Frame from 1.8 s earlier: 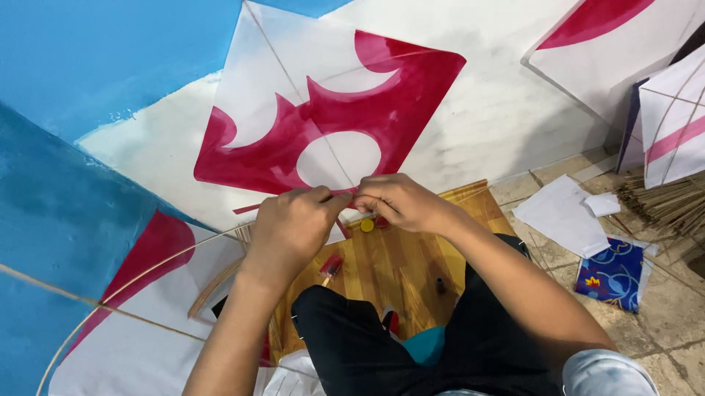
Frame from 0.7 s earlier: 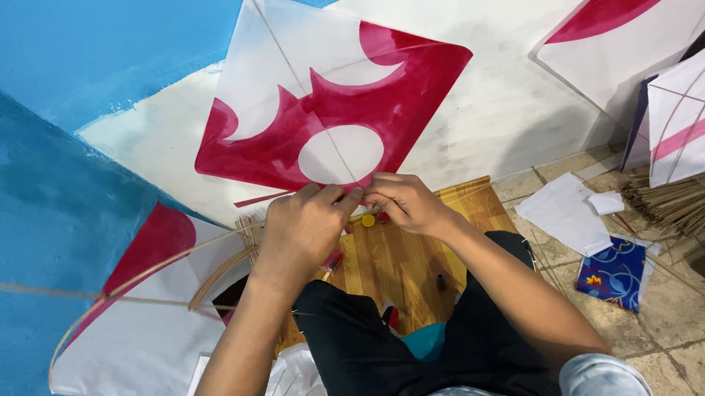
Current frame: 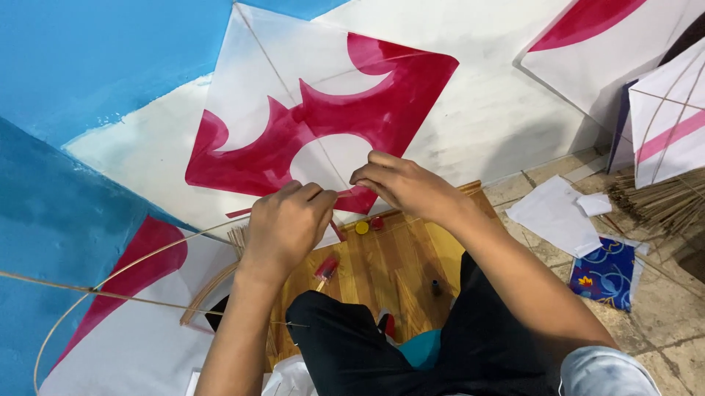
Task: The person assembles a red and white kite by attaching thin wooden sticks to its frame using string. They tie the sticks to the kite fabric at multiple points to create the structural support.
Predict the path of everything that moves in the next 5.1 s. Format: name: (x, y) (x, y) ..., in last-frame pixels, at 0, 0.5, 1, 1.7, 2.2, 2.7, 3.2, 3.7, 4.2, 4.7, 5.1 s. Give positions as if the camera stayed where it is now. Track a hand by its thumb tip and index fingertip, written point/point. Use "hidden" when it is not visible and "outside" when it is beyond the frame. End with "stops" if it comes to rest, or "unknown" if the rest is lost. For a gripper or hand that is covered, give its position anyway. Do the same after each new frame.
bamboo cross-and-bow kite frame: (94, 290) (80, 304) (75, 311) (77, 314) (77, 303) (74, 299) (74, 302) (68, 309) (70, 301) (86, 279) (86, 280)
thin white string: (346, 189) (349, 209) (340, 191) (341, 192) (343, 195) (342, 192) (331, 202) (326, 204) (328, 198) (334, 185) (330, 181)
left hand: (326, 204)/(329, 206) (319, 208)/(328, 201) (316, 213)/(326, 209) (319, 201)/(325, 199) (335, 207)/(328, 200) (321, 205)/(325, 210) (309, 202)/(317, 212) (303, 205)/(313, 214) (318, 206)/(320, 205) (317, 190)/(321, 192) (319, 191)/(321, 192)
right hand: (360, 181)/(353, 183) (356, 213)/(351, 209) (360, 184)/(345, 187) (358, 189)/(358, 191) (348, 192)/(344, 195) (347, 188)/(338, 183) (336, 206)/(333, 197) (332, 211)/(324, 206) (333, 208)/(324, 205) (342, 188)/(333, 186) (335, 183)/(326, 180)

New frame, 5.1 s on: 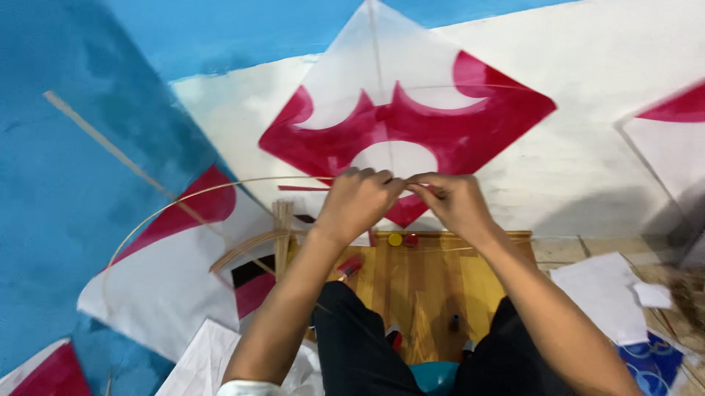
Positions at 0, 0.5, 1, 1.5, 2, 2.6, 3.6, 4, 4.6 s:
bamboo cross-and-bow kite frame: (176, 201) (173, 202) (179, 192) (177, 194) (168, 208) (165, 213) (167, 213) (164, 217) (167, 210)
thin white string: (407, 184) (400, 188) (400, 191) (397, 199) (393, 203) (386, 211) (394, 202) (391, 201) (387, 203)
left hand: (392, 190)/(393, 191) (387, 198)/(387, 198) (389, 202)/(390, 200) (386, 202)/(390, 202) (382, 199)/(383, 201) (378, 201)/(378, 204) (381, 200)/(382, 208) (377, 199)/(376, 207) (370, 198)/(370, 209)
right hand: (413, 187)/(405, 182) (409, 191)/(399, 185) (405, 193)/(399, 188) (397, 204)/(392, 199) (399, 211)/(390, 200) (392, 217)/(382, 213) (396, 207)/(389, 212) (398, 202)/(394, 212) (394, 206)/(391, 215)

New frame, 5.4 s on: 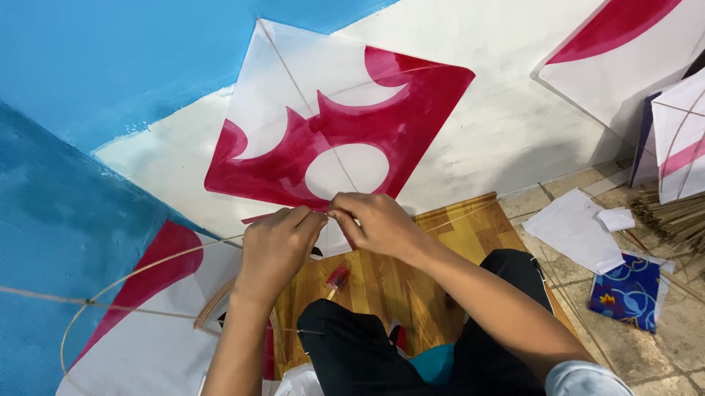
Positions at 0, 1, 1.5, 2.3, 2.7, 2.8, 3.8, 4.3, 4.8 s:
bamboo cross-and-bow kite frame: (88, 301) (81, 305) (93, 314) (107, 276) (74, 317) (68, 313) (193, 72) outside (290, 7)
thin white string: (329, 213) (322, 221) (323, 218) (325, 218) (330, 218) (330, 219) (409, 161) (467, 141) (459, 137)
left hand: (310, 216)/(314, 227) (306, 216)/(307, 225) (308, 217)/(309, 226) (303, 208)/(316, 211) (292, 172)/(299, 172) (294, 168)/(299, 169) (423, 308)/(431, 305) unknown
right hand: (334, 214)/(336, 222) (327, 229)/(329, 236) (328, 224)/(332, 233) (341, 220)/(326, 221) (341, 267)/(327, 244) (339, 280)/(328, 256) (379, 242)/(373, 250) (400, 210)/(394, 218) (400, 226)/(393, 233)

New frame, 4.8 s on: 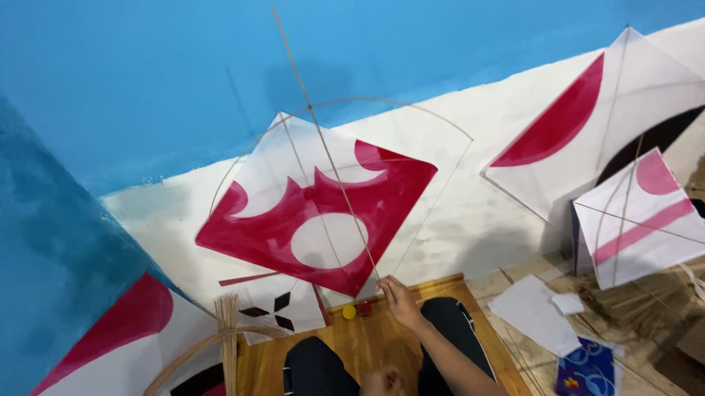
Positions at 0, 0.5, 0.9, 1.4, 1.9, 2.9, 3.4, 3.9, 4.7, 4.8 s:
bamboo cross-and-bow kite frame: (311, 107) (176, 179) (107, 210) (29, 252) (28, 274) (49, 285) (70, 269) (206, 236) (195, 252) (208, 252)
thin white string: (432, 209) (386, 313) (376, 312) (381, 310) (374, 234) (349, 230) (374, 231) (362, 206) (342, 203) (344, 201)
left hand: (391, 368)/(398, 366) (209, 204)/(197, 186) (102, 196)/(132, 202) (8, 247)/(60, 249) outside/(50, 276) (27, 288)/(70, 290) (60, 263)/(100, 282) (200, 226)/(218, 243) (195, 245)/(210, 262) (209, 246)/(226, 262)
right hand: (382, 283)/(376, 290) (341, 336)/(338, 346) (338, 339)/(330, 337) (387, 322)/(370, 317) (378, 256)/(378, 229) (363, 235)/(355, 226) (421, 221)/(389, 224) (367, 184)/(363, 184) (337, 178)/(356, 178) (329, 177)/(349, 173)

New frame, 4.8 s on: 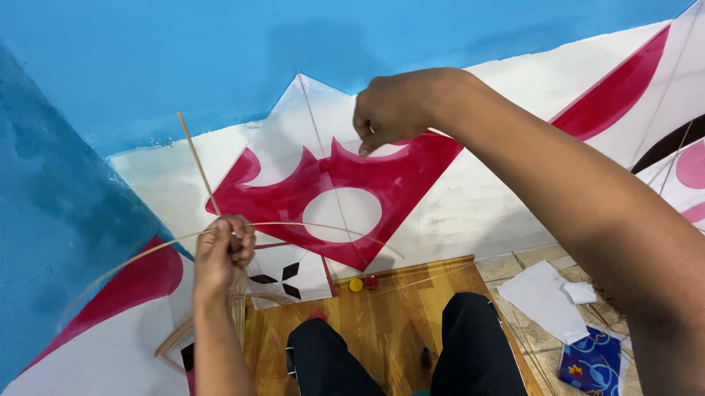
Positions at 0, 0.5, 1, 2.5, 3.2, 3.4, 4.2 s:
bamboo cross-and-bow kite frame: (222, 225) (271, 218) (259, 207) (204, 255) (216, 256) (211, 261) (215, 263)
thin white string: (374, 181) (329, 159) (303, 153) (318, 186) (323, 211) (325, 215) (332, 224)
left hand: (223, 219)/(240, 237) (277, 216)/(299, 218) (254, 210)/(275, 207) (291, 200)/(301, 193) (323, 214)/(326, 213) (320, 218)/(325, 215) (324, 228)/(331, 227)
right hand: (360, 152)/(383, 150) (273, 125)/(237, 86) (262, 111)/(278, 127) (321, 191)/(314, 179) (326, 209)/(334, 209) (331, 208)/(335, 211) (337, 225)/(340, 226)

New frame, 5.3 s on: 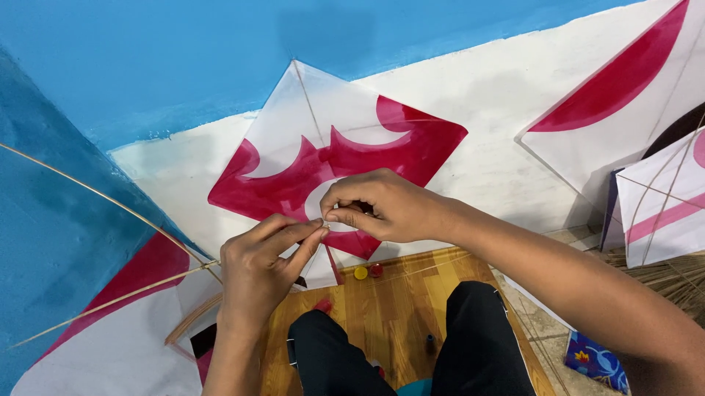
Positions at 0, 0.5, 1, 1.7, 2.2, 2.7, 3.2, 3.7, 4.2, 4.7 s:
bamboo cross-and-bow kite frame: (205, 266) (201, 264) (205, 273) (203, 275) (207, 278) (212, 282) (217, 283) (211, 289) (211, 287) (216, 285)
thin white string: (325, 222) (325, 224) (325, 225) (328, 223) (326, 225) (330, 221) (332, 226) (335, 224) (336, 233) (340, 226)
left hand: (319, 227)/(325, 229) (315, 223)/(319, 225) (315, 220)/(317, 220) (322, 230)/(320, 232) (315, 222)/(315, 224) (323, 230)/(325, 231) (318, 228)/(324, 226) (326, 235)/(326, 229) (323, 233)/(324, 225) (333, 242)/(332, 234)
right hand: (327, 215)/(322, 221) (329, 222)/(328, 228) (338, 228)/(337, 235) (336, 214)/(328, 219) (338, 231)/(336, 236) (339, 214)/(331, 221) (341, 227)/(348, 238) (342, 221)/(343, 227) (347, 237)/(352, 245) (345, 223)/(348, 230)

